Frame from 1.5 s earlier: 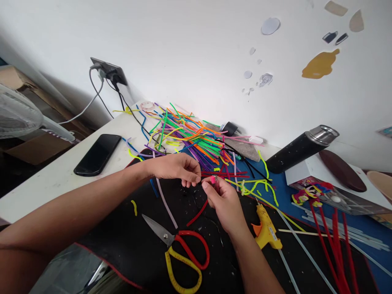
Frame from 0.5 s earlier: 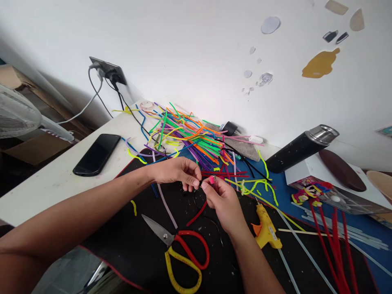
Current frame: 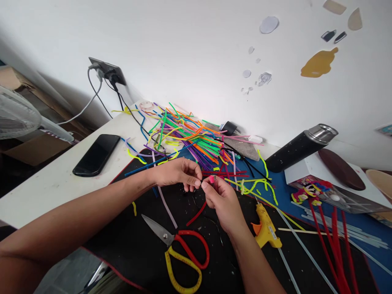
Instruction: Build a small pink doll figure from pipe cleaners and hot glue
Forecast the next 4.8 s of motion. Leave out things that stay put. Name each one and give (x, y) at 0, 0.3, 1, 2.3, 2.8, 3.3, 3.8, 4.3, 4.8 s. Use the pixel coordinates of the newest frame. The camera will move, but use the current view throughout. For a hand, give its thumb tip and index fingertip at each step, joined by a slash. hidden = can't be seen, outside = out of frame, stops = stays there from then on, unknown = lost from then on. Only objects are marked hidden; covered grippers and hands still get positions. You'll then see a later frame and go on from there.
left hand: (204, 187)/(200, 183) (204, 186)/(204, 179) (203, 185)/(199, 181) (201, 179)/(197, 178) (198, 180)/(195, 178) (195, 182)/(193, 181) (197, 179)/(194, 178) (199, 183)/(197, 182) (201, 183)/(195, 183)

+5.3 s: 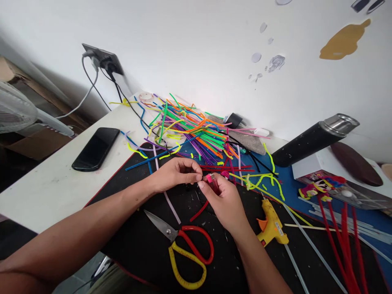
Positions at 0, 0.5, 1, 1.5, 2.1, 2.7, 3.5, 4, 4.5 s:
left hand: (205, 179)/(199, 179) (205, 176)/(197, 177) (206, 179)/(198, 180) (205, 181)/(198, 179) (204, 176)/(203, 176) (204, 176)/(199, 178) (204, 174)/(201, 175) (205, 174)/(201, 175) (201, 167)/(203, 166)
right hand: (200, 181)/(206, 190) (201, 180)/(200, 184) (201, 180)/(204, 187) stops

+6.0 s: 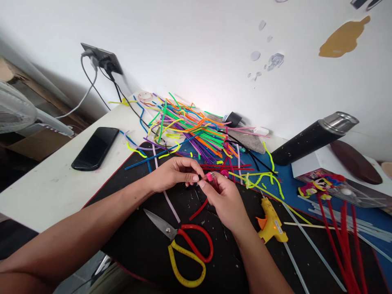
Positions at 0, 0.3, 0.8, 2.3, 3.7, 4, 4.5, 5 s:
pink lighter: (211, 178) (212, 178) (212, 178) (215, 178) (223, 179) (221, 180) (219, 182) (216, 182)
small black pipe cleaner piece: (200, 178) (200, 178) (201, 177) (203, 177) (213, 178) (213, 178) (206, 178) (202, 182)
left hand: (203, 180)/(203, 179) (202, 178)/(198, 176) (203, 178)/(200, 175) (199, 163)/(192, 167) (185, 191)/(186, 188) (184, 189)/(185, 192) (195, 175)/(190, 177) (199, 186)/(196, 187)
right hand: (200, 180)/(202, 188) (200, 180)/(200, 186) (201, 179)/(202, 186) (202, 178)/(202, 183) (211, 178)/(209, 182) (210, 178)/(209, 184) (208, 181)/(206, 185) (205, 183)/(203, 185)

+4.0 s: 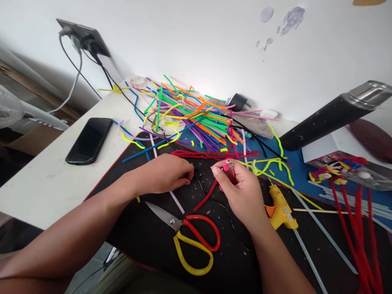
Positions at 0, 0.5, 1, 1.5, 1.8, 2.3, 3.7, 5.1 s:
pink lighter: (227, 168) (225, 171) (221, 172) (219, 173) (221, 171) (219, 173) (222, 171) (225, 168)
small black pipe cleaner piece: (217, 167) (210, 168) (206, 172) (205, 174) (206, 172) (206, 174) (205, 169) (201, 159)
left hand: (186, 180)/(188, 182) (198, 165)/(193, 167) (203, 177)/(200, 178) (202, 177)/(199, 177) (203, 174)/(201, 174) (204, 174)/(201, 177) (205, 168)/(198, 171) (206, 161)/(196, 165)
right hand: (215, 167)/(214, 173) (212, 171)/(211, 175) (209, 172)/(207, 174) (208, 173)/(208, 180) (210, 173)/(212, 181) (208, 174)/(210, 181) (210, 170)/(210, 178) (218, 167)/(227, 190)

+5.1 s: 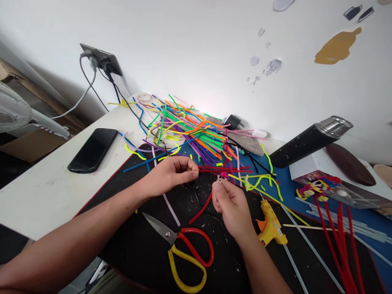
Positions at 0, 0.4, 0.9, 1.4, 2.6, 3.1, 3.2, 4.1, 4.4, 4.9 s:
pink lighter: (220, 181) (209, 192) (207, 191) (207, 191) (207, 190) (205, 191) (205, 191) (216, 185) stops
small black pipe cleaner piece: (199, 172) (201, 177) (201, 181) (202, 183) stops
left hand: (204, 175)/(194, 177) (207, 179)/(197, 181) (208, 181)/(199, 183) (207, 184)/(199, 185) (205, 186)/(198, 189) (202, 189)/(198, 190) (202, 190)/(198, 190) (204, 188)/(198, 189) stops
right hand: (214, 180)/(221, 202) (197, 190)/(211, 206) (197, 190)/(207, 205) (197, 189)/(207, 205) (198, 190)/(209, 204) (197, 193)/(206, 205) (196, 193)/(206, 206) (205, 185)/(204, 190) stops

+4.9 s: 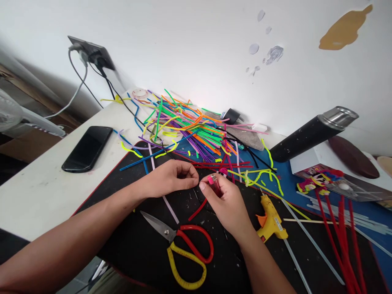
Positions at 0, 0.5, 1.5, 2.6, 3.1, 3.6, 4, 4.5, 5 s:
small black pipe cleaner piece: (200, 182) (200, 181) (204, 181) (203, 178) (207, 178) stops
left hand: (202, 184)/(196, 185) (202, 174)/(198, 178) (190, 178)/(191, 178) (207, 172)/(199, 175) (210, 182)/(207, 176) (210, 181)/(203, 177) (210, 180)/(203, 177) (210, 181)/(203, 178) (209, 175)/(207, 174)
right hand: (202, 183)/(200, 188) (202, 183)/(202, 189) (206, 180)/(205, 185) (207, 178)/(207, 184) (208, 177)/(209, 184) (208, 176)/(208, 182) (208, 177)/(208, 183) stops

